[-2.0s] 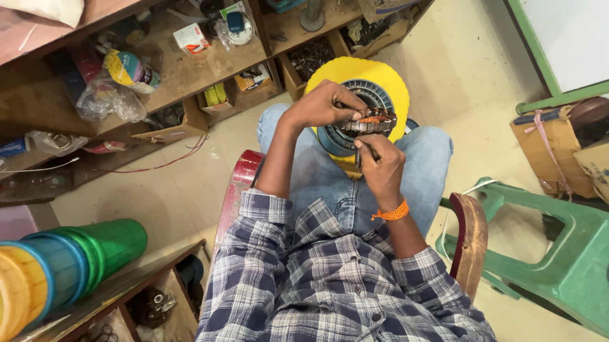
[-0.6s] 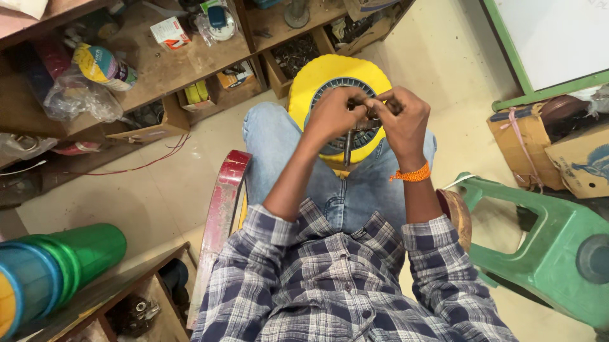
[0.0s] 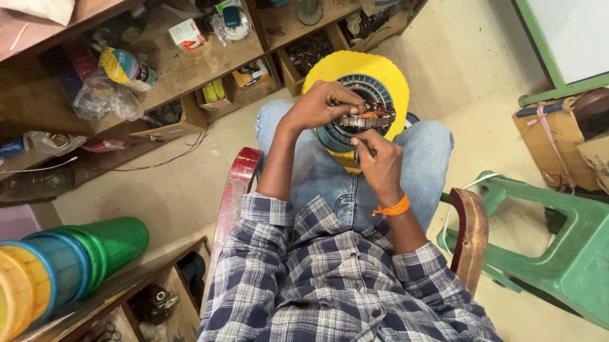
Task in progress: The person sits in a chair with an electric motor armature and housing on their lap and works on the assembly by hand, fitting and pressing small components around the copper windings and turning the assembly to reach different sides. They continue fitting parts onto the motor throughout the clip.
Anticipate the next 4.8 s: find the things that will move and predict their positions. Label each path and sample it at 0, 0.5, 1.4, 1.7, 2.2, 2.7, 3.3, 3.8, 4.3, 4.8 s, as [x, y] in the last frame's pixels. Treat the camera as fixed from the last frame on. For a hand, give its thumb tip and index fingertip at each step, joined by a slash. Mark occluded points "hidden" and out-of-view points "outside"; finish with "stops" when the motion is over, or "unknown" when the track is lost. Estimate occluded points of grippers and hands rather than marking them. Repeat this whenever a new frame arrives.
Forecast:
left hand: [356, 112]/[362, 106] [364, 135]/[367, 106] [372, 123]/[366, 104] [378, 103]/[376, 101] [352, 112]/[358, 106] [367, 135]/[370, 106] [378, 111]/[373, 101] [355, 113]/[362, 106] [367, 137]/[372, 108] [367, 135]/[370, 106]
right hand: [356, 140]/[358, 139] [393, 140]/[397, 138] [377, 99]/[380, 96] [381, 98]/[390, 97] [356, 137]/[359, 136] [391, 141]/[394, 137] [380, 99]/[383, 95] [364, 126]/[370, 124] [376, 146]/[377, 146] [384, 112]/[387, 107]

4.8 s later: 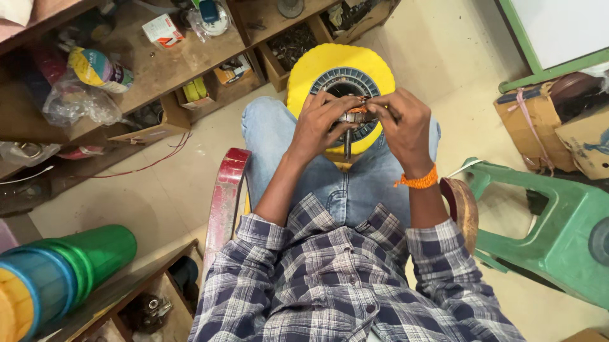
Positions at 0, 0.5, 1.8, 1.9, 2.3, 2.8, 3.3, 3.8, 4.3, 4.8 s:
left hand: [355, 128]/[357, 99] [362, 100]/[361, 91] [354, 127]/[357, 98] [356, 126]/[360, 96] [370, 100]/[372, 87] [344, 104]/[351, 96] [357, 136]/[353, 108] [362, 131]/[354, 105] [364, 103]/[365, 89] [344, 116]/[348, 108]
right hand: [371, 105]/[374, 100] [366, 89]/[374, 85] [375, 113]/[377, 109] [375, 100]/[373, 94] [369, 88]/[381, 85] [348, 125]/[354, 123] [375, 136]/[377, 134] [371, 114]/[372, 109] [364, 93]/[372, 87] [352, 131]/[359, 130]

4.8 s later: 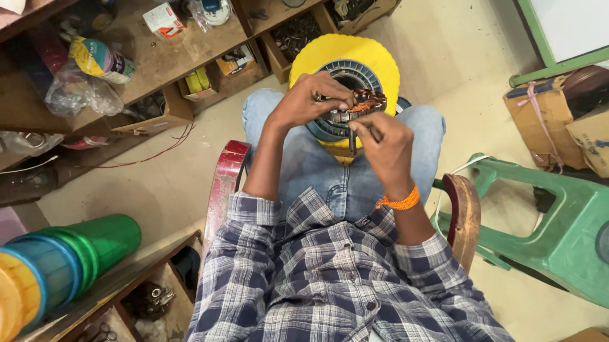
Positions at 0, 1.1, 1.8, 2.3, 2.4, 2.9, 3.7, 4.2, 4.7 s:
left hand: [346, 110]/[351, 101] [363, 126]/[362, 98] [355, 101]/[362, 97] [349, 128]/[351, 105] [359, 134]/[356, 105] [365, 129]/[360, 102] [342, 108]/[347, 101] [339, 123]/[345, 104] [356, 131]/[357, 102]
right hand: [354, 125]/[361, 123] [384, 94]/[388, 95] [363, 97]/[372, 96] [361, 138]/[363, 140] [368, 136]/[371, 139] [375, 110]/[380, 107] [362, 117]/[368, 113] [350, 139]/[349, 135] [377, 122]/[381, 119]

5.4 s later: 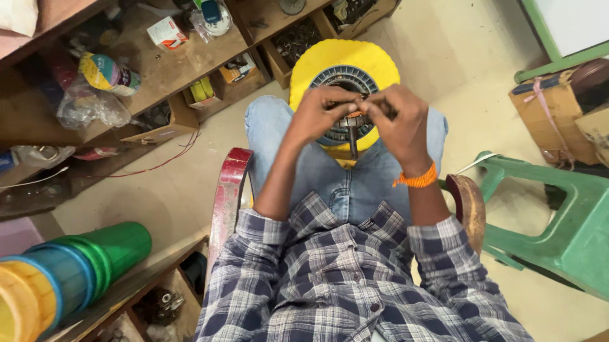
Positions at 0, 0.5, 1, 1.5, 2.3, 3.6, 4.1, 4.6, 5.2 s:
left hand: [356, 107]/[360, 96] [344, 128]/[345, 110] [360, 130]/[355, 107] [363, 129]/[354, 104] [342, 112]/[346, 105] [366, 129]/[361, 104] [354, 104]/[360, 96] [342, 111]/[348, 108] [362, 132]/[359, 105]
right hand: [365, 103]/[373, 102] [361, 139]/[364, 143] [389, 112]/[394, 109] [366, 98]/[365, 93] [351, 119]/[360, 117] [367, 100]/[369, 97] [364, 100]/[370, 97] [355, 140]/[360, 143] [392, 127]/[397, 125]

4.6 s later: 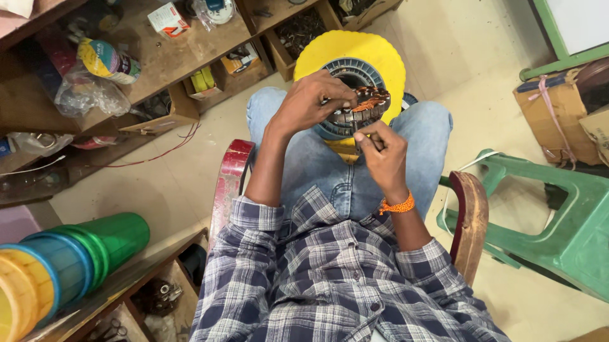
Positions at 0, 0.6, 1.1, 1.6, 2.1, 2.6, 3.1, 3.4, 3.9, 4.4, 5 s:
left hand: [346, 105]/[352, 102] [365, 127]/[363, 99] [375, 114]/[365, 94] [350, 105]/[357, 98] [360, 132]/[354, 106] [365, 124]/[359, 101] [373, 95]/[377, 89] [347, 107]/[353, 101] [364, 127]/[363, 98] [369, 124]/[364, 92] [344, 106]/[348, 100]
right hand: [358, 134]/[363, 138] [396, 122]/[401, 120] [370, 86]/[376, 83] [359, 115]/[365, 111] [378, 135]/[377, 135] [381, 96]/[381, 92] [372, 75]/[381, 73] [355, 124]/[362, 121] [384, 136]/[387, 134] [372, 89]/[372, 87] [361, 115]/[367, 114]

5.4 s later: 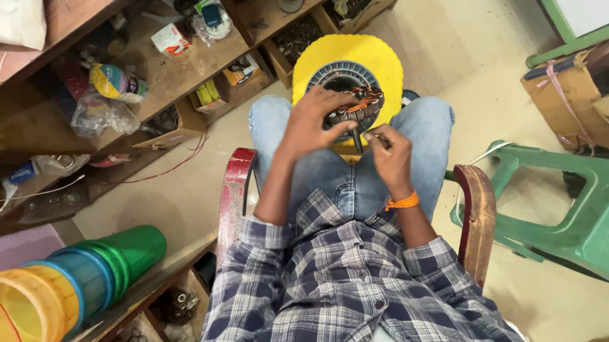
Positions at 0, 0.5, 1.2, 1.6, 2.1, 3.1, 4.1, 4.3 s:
left hand: [354, 127]/[351, 102] [362, 124]/[353, 97] [350, 106]/[352, 99] [343, 111]/[346, 102] [367, 125]/[359, 100] [344, 106]/[349, 101] [366, 124]/[359, 97] [363, 102]/[360, 89]
right hand: [367, 133]/[370, 136] [372, 102]/[374, 97] [365, 97]/[370, 94] [356, 137]/[360, 139] [387, 118]/[391, 116] [355, 123]/[362, 121] [366, 97]/[368, 95] [360, 84]/[368, 81]

